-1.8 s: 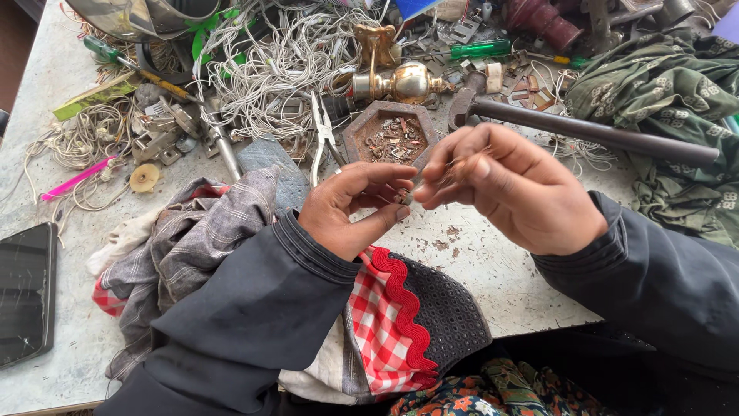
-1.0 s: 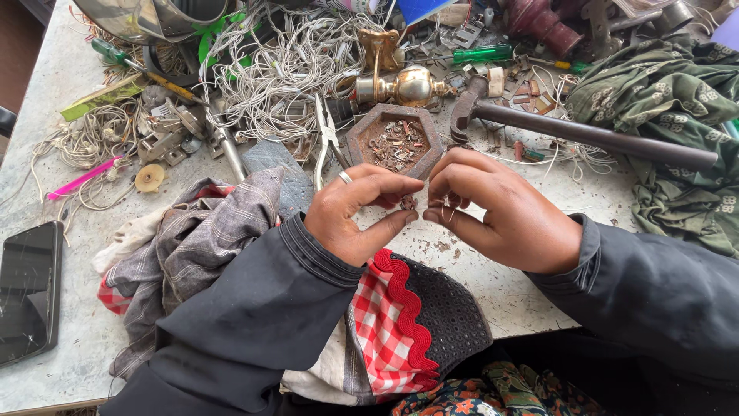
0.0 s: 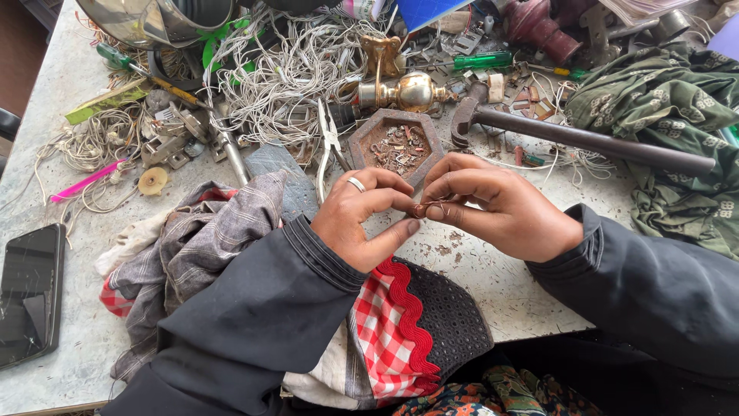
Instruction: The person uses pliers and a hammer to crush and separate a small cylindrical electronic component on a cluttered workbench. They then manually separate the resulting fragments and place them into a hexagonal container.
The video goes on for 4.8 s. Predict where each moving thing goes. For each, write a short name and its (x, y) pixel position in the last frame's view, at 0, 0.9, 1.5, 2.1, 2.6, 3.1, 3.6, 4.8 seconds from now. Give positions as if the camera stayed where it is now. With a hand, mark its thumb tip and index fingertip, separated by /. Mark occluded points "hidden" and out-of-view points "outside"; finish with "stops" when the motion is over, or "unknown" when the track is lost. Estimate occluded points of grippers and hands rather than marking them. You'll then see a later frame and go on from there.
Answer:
small cylindrical metal component: (418, 210) (393, 190) (417, 208) hidden hidden hidden hidden hidden
thin copper wire strands: (434, 203) (460, 179) (438, 194) (408, 179) (414, 186) (420, 192) (425, 199) hidden
left hand: (411, 227)/(413, 210) (398, 200)/(395, 177) (406, 216)/(409, 204) (412, 218)/(416, 214) (413, 221)/(419, 215) (411, 213)/(416, 210) (415, 216)/(416, 199) (403, 206)/(400, 199)
right hand: (431, 219)/(422, 209) (458, 190)/(452, 195) (450, 198)/(431, 204) (428, 218)/(414, 180) (443, 210)/(419, 154) (456, 204)/(436, 221) (432, 215)/(424, 199) (419, 235)/(401, 192)

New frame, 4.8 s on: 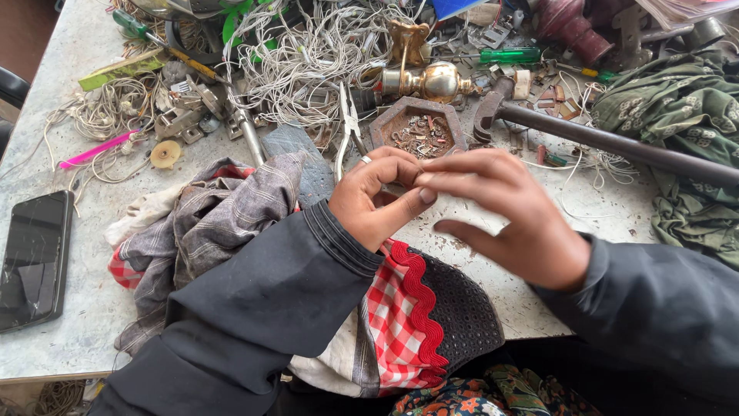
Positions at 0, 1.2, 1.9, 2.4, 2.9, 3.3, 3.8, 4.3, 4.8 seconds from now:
left hand: (427, 196)/(423, 189) (375, 179)/(380, 175) (382, 152)/(407, 150) stops
right hand: (443, 225)/(431, 181) (428, 237)/(419, 211) (468, 257)/(465, 246) (451, 239)/(438, 227) (476, 261)/(464, 250) (486, 258)/(479, 244) (499, 256)/(499, 245) (487, 264)/(485, 247) (511, 292)/(477, 245)

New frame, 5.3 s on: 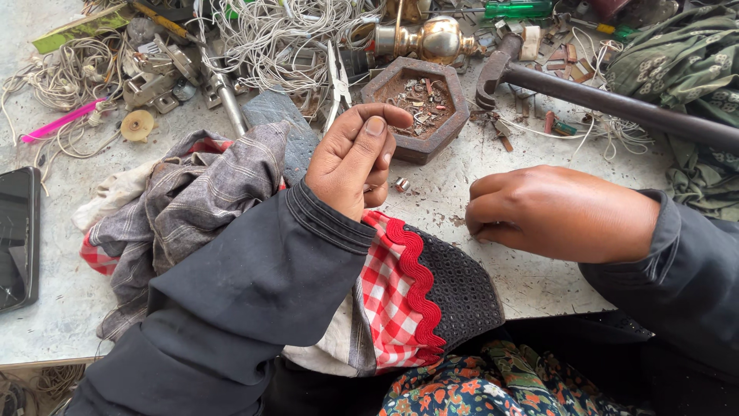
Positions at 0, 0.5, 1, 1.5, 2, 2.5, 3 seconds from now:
left hand: (375, 120)/(405, 119) (376, 122)/(404, 121) (375, 122)/(405, 121) (445, 174)/(455, 177) (541, 314)/(526, 294) (494, 243)/(490, 218) (461, 162)/(462, 163)
right hand: (483, 243)/(469, 229) (482, 254)/(480, 242) (506, 291)/(504, 274) (482, 219)/(474, 204) (498, 187)/(501, 179) (506, 188)/(507, 182) (493, 182)/(494, 167)

